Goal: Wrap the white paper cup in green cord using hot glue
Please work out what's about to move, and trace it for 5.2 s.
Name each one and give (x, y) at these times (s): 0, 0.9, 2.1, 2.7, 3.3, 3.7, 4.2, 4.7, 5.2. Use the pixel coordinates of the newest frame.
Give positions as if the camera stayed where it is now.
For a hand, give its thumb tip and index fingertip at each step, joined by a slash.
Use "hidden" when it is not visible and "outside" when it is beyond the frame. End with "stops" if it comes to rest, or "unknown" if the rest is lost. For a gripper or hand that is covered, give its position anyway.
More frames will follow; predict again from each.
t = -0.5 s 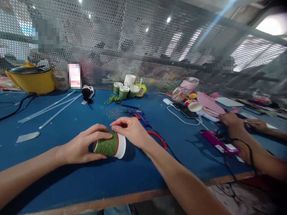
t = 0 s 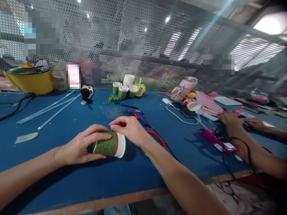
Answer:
white paper cup wrapped in green cord: (110, 145) (111, 144) (106, 137) (109, 141) (109, 145) (107, 139) (104, 131) (102, 129) (102, 129)
blue hot glue gun: (137, 114) (137, 114) (137, 114) (137, 114) (137, 114) (137, 114) (133, 106) (125, 115) (125, 118)
left hand: (104, 154)/(111, 137) (104, 150)/(114, 142) (105, 145)/(108, 124) (105, 151)/(111, 129) (106, 153)/(113, 136) (104, 145)/(108, 131) (101, 138)/(105, 126) (102, 135)/(103, 121) (102, 134)/(103, 121)
right hand: (110, 127)/(109, 126) (109, 125)/(109, 126) (115, 119)/(108, 123) (112, 127)/(113, 130) (109, 124)/(107, 124) (141, 111)/(142, 114) (136, 116)/(136, 114) (128, 127)/(131, 130) (128, 131)/(129, 134)

